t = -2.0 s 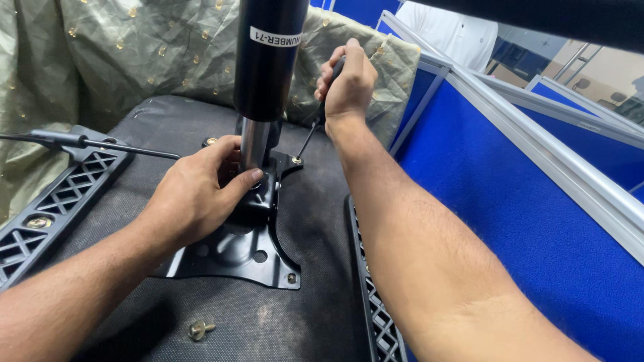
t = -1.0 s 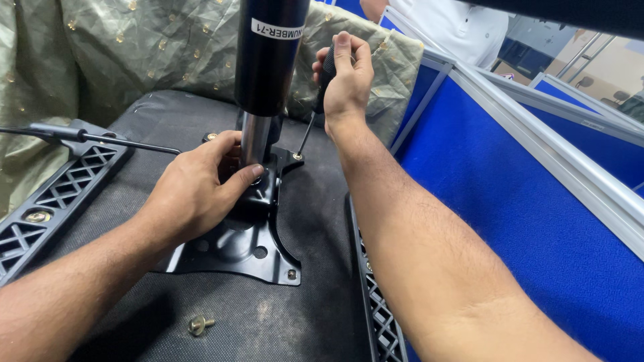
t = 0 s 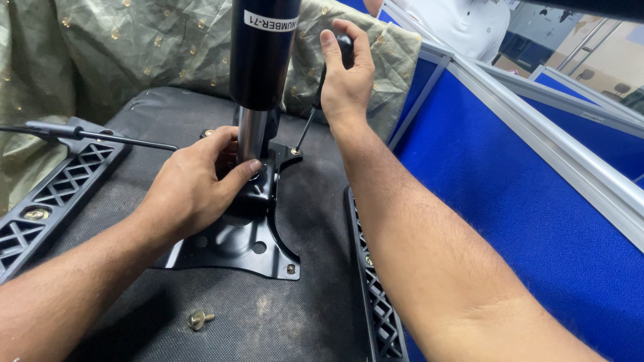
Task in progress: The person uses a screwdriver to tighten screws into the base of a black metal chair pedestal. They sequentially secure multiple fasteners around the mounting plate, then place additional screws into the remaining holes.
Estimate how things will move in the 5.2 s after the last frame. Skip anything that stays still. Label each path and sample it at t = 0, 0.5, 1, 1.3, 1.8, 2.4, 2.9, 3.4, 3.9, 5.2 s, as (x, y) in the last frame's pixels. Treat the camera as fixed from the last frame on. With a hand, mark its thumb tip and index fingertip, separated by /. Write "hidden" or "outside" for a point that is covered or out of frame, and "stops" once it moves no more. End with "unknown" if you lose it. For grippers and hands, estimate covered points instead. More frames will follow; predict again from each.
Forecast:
right hand: (325, 33)/(334, 26) (326, 50)/(342, 28) (325, 55)/(335, 27) (326, 51)/(335, 23) (317, 42)/(333, 23) (337, 45)/(341, 22) (318, 50)/(335, 30) (328, 55)/(342, 23) (312, 46)/(333, 23) (323, 58)/(342, 21)

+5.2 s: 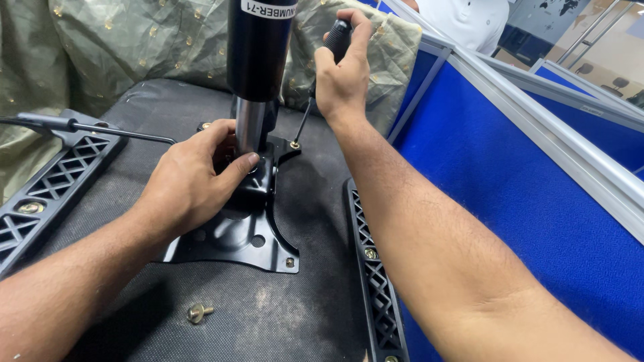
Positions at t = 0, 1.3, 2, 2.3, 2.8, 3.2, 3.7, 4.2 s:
black-handled screwdriver: (315, 84) (325, 88) (307, 79) (314, 85) (313, 79) (314, 81) (334, 77) (297, 55)
left hand: (252, 159)/(245, 135) (253, 159)/(245, 135) (253, 159)/(246, 135) (254, 159)/(247, 134) (250, 161)/(249, 137) (248, 163)/(249, 137) (233, 158)/(250, 137) (214, 69)/(222, 50)
right hand: (324, 49)/(344, 11) (337, 51)/(353, 23) (309, 4)/(304, 24) (333, 8)/(336, 21) (334, 12)/(320, 10) (321, 36)/(329, 11) (342, 5)/outside outside/(319, 11)

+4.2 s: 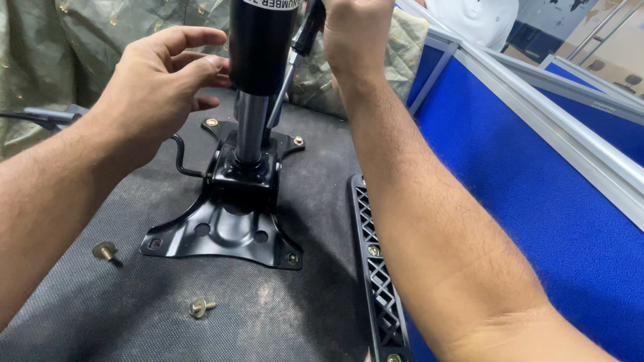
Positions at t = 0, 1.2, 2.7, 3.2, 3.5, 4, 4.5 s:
black-handled screwdriver: (300, 48) (195, 48) (211, 42) (207, 39) (186, 39) (197, 47) (196, 43)
left hand: (214, 62)/(223, 42) (200, 29)/(189, 17) (226, 51)/(210, 48) (220, 49)/(214, 47) (209, 36)/(197, 33) (211, 31)/(213, 36) (211, 41)/(191, 37)
right hand: outside/(321, 3) (314, 32)/(227, 65) (306, 32)/(224, 68) (308, 34)/(228, 68) stops

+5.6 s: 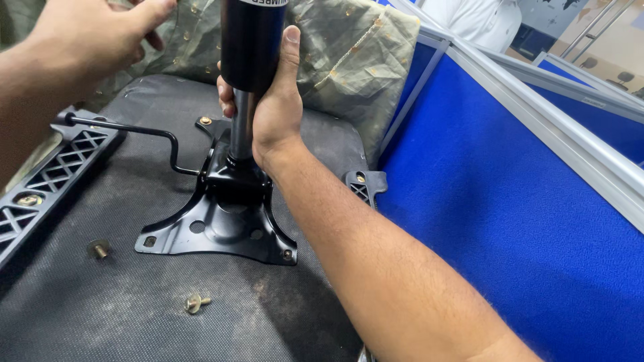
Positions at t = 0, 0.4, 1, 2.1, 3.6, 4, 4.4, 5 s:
black-handled screwdriver: (150, 156) (135, 202) (192, 272) stops
left hand: (162, 13)/(147, 33) (138, 222)/(143, 199) (209, 296)/(208, 262) (171, 143)/(168, 133) (208, 121)/(196, 115) (204, 121)/(196, 116) (203, 122)/(194, 116) (212, 115)/(193, 114)
right hand: (298, 31)/(222, 69) (306, 76)/(303, 86) (293, 135)/(297, 134) (285, 135)/(294, 133) stops

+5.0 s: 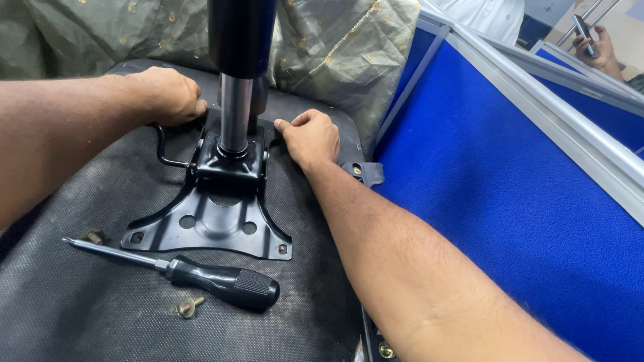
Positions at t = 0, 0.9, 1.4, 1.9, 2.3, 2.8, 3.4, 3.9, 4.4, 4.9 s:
left hand: (206, 106)/(186, 105) (203, 106)/(197, 94) (205, 108)/(193, 99) (210, 107)/(190, 102) (210, 107)/(190, 104) (203, 107)/(189, 94) (206, 104)/(189, 102) (203, 104)/(186, 95) (203, 108)/(189, 94) (206, 106)/(192, 96)
right hand: (280, 124)/(293, 128) (285, 126)/(288, 126) (286, 125)/(288, 124) (287, 126)/(289, 116) (285, 125)/(289, 115) (283, 125)/(295, 122) (286, 124)/(288, 121) (282, 122)/(291, 116) (281, 124)/(295, 122) (283, 124)/(292, 129)

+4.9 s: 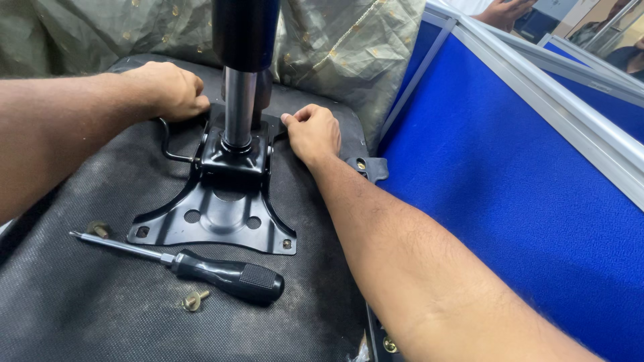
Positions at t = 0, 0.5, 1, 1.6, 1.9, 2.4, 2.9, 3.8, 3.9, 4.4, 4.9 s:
right hand: (285, 118)/(294, 123) (287, 120)/(297, 124) (285, 119)/(293, 122) (290, 118)/(286, 111) (289, 119)/(288, 111) (294, 117)/(293, 109) stops

